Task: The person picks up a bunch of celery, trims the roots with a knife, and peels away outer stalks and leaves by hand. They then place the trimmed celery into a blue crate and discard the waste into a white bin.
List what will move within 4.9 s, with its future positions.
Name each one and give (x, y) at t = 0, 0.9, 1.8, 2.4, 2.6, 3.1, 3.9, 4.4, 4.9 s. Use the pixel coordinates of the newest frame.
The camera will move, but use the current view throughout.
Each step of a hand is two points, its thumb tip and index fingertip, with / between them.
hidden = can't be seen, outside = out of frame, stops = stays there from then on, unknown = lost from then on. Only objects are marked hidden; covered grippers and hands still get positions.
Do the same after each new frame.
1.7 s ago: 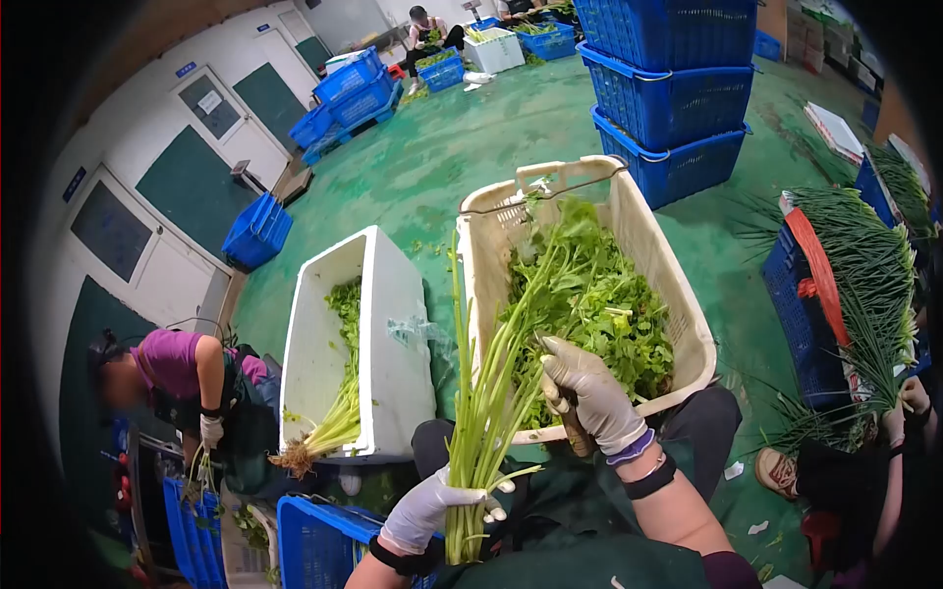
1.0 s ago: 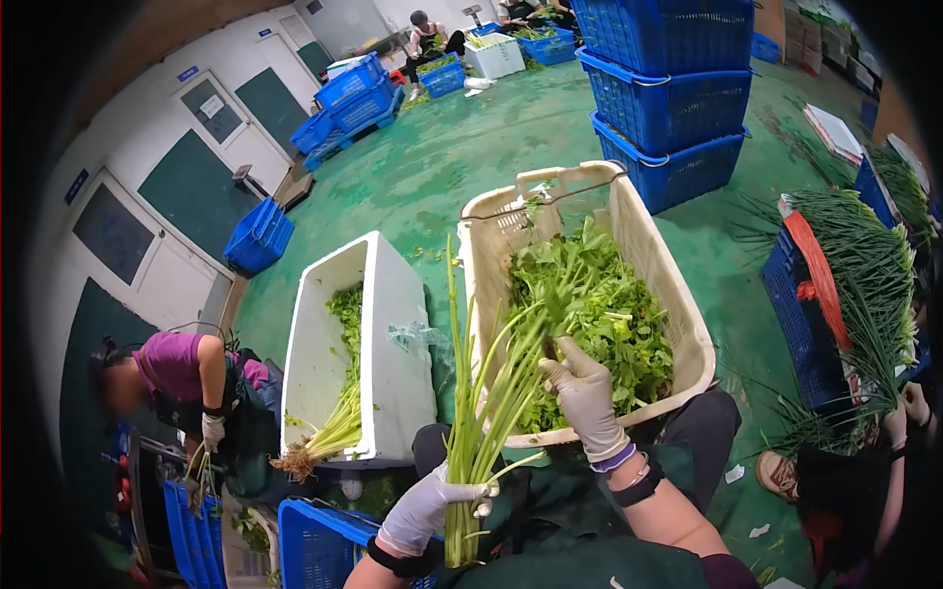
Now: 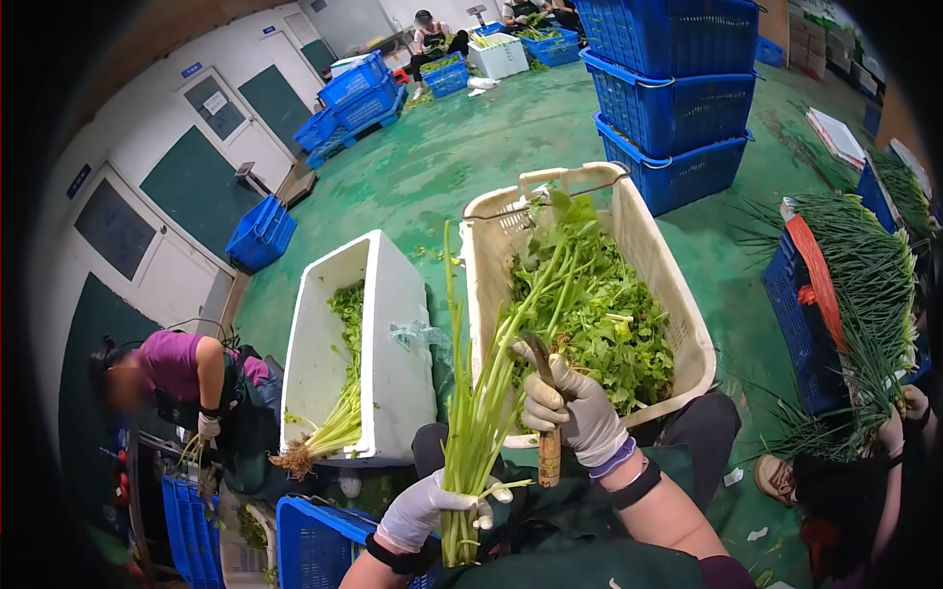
long thin celery bunch: (482, 405) (494, 401) (497, 402) (488, 410) (480, 410) (473, 414) (462, 414) (453, 407) (456, 403)
curved knife with wooden handle: (548, 412) (578, 419) (576, 408) (591, 370) (602, 368) (583, 413) (596, 373) (557, 414) (580, 402)
left hand: (474, 501)/(497, 483) (486, 495)/(491, 473) (489, 502)/(500, 493) (479, 507)/(487, 496) (476, 506)/(484, 492) (474, 503)/(483, 488) (461, 497)/(469, 466) (442, 500)/(464, 467) (441, 505)/(467, 468)
right hand: (560, 356)/(514, 348) (544, 361)/(525, 352) (555, 342)/(527, 352) (570, 301)/(555, 304) (593, 294)/(579, 278) (543, 365)/(539, 377) (604, 318)/(583, 302) (537, 369)/(517, 360) (553, 361)/(543, 346)

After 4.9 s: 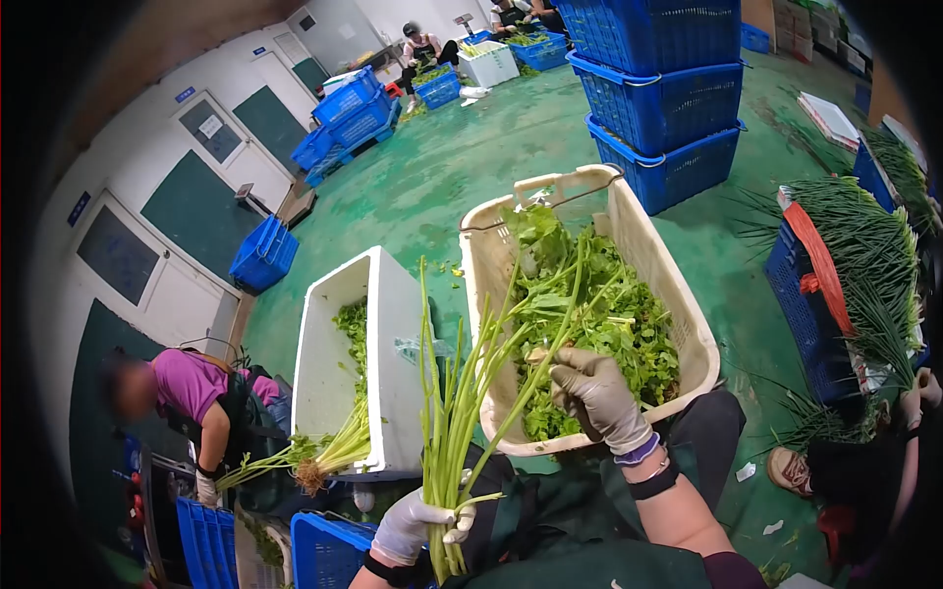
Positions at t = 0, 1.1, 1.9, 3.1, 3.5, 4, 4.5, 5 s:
long thin celery bunch: (457, 415) (483, 420) (484, 414) (467, 435) (461, 436) (458, 438) (463, 442) (474, 449)
curved knife with wooden handle: (578, 409) hidden (601, 369) (592, 386) (608, 387) (602, 377) (614, 369) (655, 319)
left hand: (446, 516)/(470, 479) (470, 520)/(493, 482) (462, 524)/(485, 493) (455, 532)/(474, 513) (452, 528)/(471, 504) (452, 524)/(473, 498) (474, 500)/(473, 474) (458, 471)/(459, 438)
right hand: (548, 371)/(539, 355) (537, 342)/(548, 322) (582, 313)/(558, 295) (565, 326)/(544, 311) (581, 327)/(570, 321) (578, 308)/(574, 300) (610, 316)/(606, 295) (609, 335)/(614, 290)

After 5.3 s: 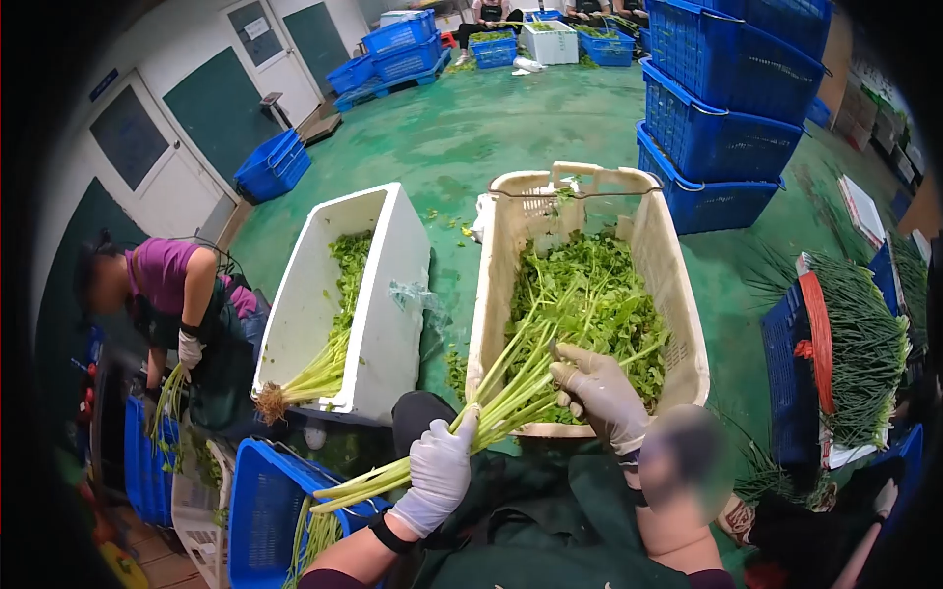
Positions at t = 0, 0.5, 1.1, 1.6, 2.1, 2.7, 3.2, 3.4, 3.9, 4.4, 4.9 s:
long thin celery bunch: (474, 428) (464, 429) (288, 418) (261, 563) (287, 534) hidden hidden hidden hidden hidden hidden
curved knife with wooden handle: (592, 417) (576, 415) (612, 391) (590, 432) (548, 435) (556, 478) (547, 476) (548, 472) (500, 442) (521, 395) (570, 363)
leafy celery bunch: hidden hidden hidden hidden hidden (316, 370) (301, 370) (291, 359) (316, 385) (384, 377) (402, 348)
left hand: (456, 437)/(470, 406) (451, 432)/(467, 405) (311, 411)/(291, 378) (234, 554)/(233, 559) (269, 516)/(271, 517) (297, 384)/(295, 383) (305, 390)/(300, 399) (280, 374)/(273, 378) (356, 405)/(368, 401) (479, 417)/(490, 417) (519, 337)/(513, 316)
right hand: (552, 368)/(550, 348) (552, 357)/(549, 342) (632, 323)/(608, 302) (582, 370)/(565, 370) (534, 378)/(521, 385) (546, 426)/(532, 438) (535, 425)/(521, 436) (538, 430)/(520, 440) (470, 422)/(469, 420) (497, 401)/(487, 392) (536, 340)/(536, 333)

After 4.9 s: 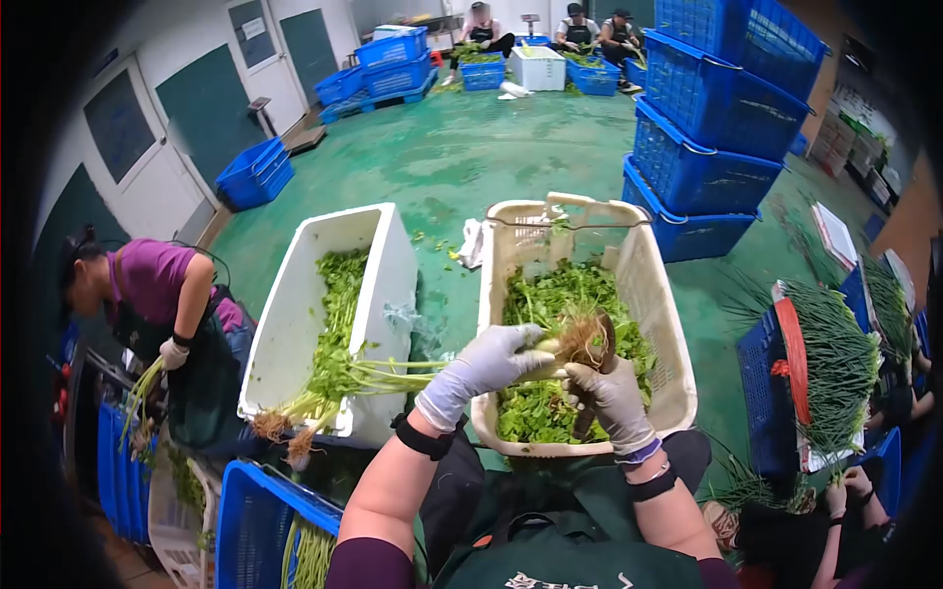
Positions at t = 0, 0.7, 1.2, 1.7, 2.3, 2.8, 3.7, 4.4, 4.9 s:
curved knife with wooden handle: (598, 386) (598, 372) (597, 376) (596, 379) (601, 374) (605, 368) (607, 431) (597, 428) (614, 406)
leafy celery bunch: (435, 374) (453, 374) (447, 379) (448, 371) (443, 378) (466, 386) (486, 305) (528, 328) (550, 332)
left hand: (550, 363)/(541, 344) (568, 359)/(563, 336) (568, 372)/(561, 340) (566, 356)/(561, 340) (565, 369)/(561, 346) (558, 447)/(564, 424) (529, 355)/(535, 310) (558, 372)/(572, 334) (564, 406)/(575, 385)
right hand: (569, 367)/(566, 360) (595, 380)/(599, 361) (589, 372)/(592, 368) (594, 379)/(601, 343) (575, 364)/(580, 346) (575, 365)/(572, 348) (593, 409)/(580, 379) (586, 395)/(577, 360) (608, 357)/(612, 326)

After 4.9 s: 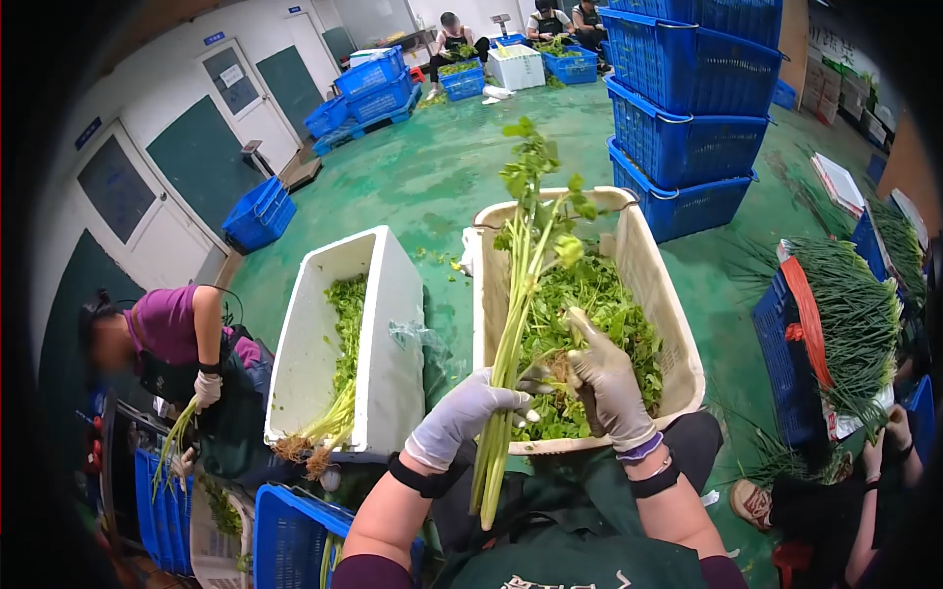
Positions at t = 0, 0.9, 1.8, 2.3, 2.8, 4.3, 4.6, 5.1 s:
curved knife with wooden handle: (588, 398) (575, 424) (549, 404) (547, 453) (569, 451) (561, 438) (574, 438) (547, 447)
leafy celery bunch: (511, 331) (490, 387) (480, 424) (484, 427) (484, 434) (490, 445) (475, 452) (461, 454)
left hand: (532, 402)/(547, 380) (483, 446)/(498, 423) (482, 474)/(493, 445) (489, 471)/(499, 445) (478, 481)/(484, 469) (478, 506)/(484, 490) (465, 505)/(472, 497) (447, 501)/(463, 501)
right hand: (573, 349)/(579, 316) (565, 383)/(554, 369) (541, 401)/(548, 380) (524, 420)/(520, 400) (560, 405)/(541, 405) (542, 415)/(548, 396) (560, 398)/(555, 394) (545, 403)/(533, 407)

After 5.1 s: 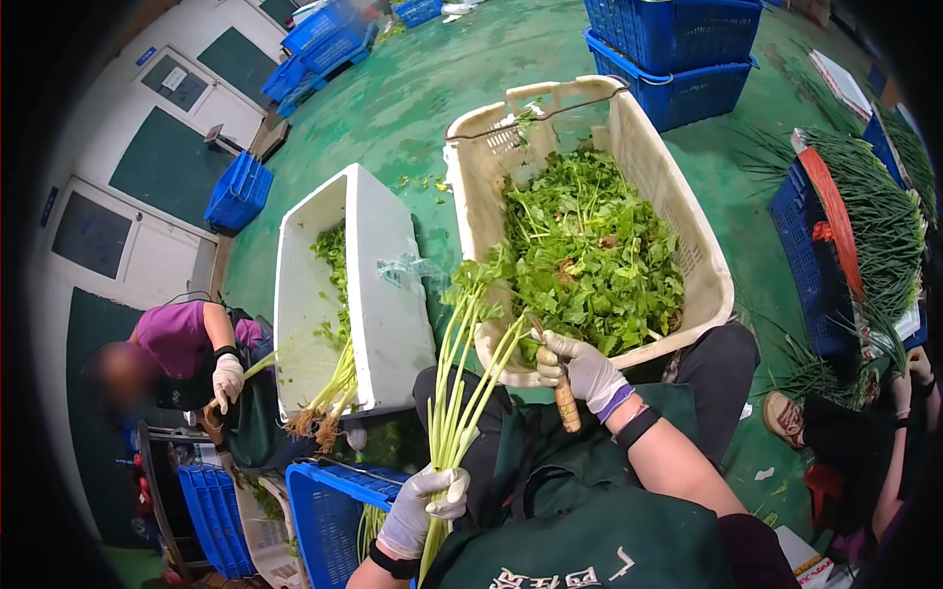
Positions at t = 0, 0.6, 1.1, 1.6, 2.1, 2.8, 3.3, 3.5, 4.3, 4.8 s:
curved knife with wooden handle: (560, 383) (559, 385) (586, 354) (552, 391) (526, 390) (556, 367) (576, 346) (576, 334) (569, 361) (589, 355)
leafy celery bunch: (457, 409) (460, 407) (464, 412) (468, 415) (468, 409) (480, 401) (481, 399) (486, 400) (496, 399) (481, 416)
left hand: (449, 469)/(468, 465) (448, 467)/(463, 478) (458, 487)/(476, 457) (463, 487)/(485, 463) (455, 478)/(483, 454) (481, 488)/(489, 456) (481, 490)/(487, 460) (481, 495)/(490, 463) (488, 486)/(485, 447) (477, 481)/(464, 435)
right hand: (550, 330)/(537, 337) (556, 335)/(538, 325) (558, 311)/(550, 316) (526, 351)/(492, 353) (510, 360)/(503, 332) (522, 326)/(514, 303) (558, 284)/(541, 275) (556, 275)/(542, 265) (537, 317)/(524, 304) (550, 313)/(545, 285)

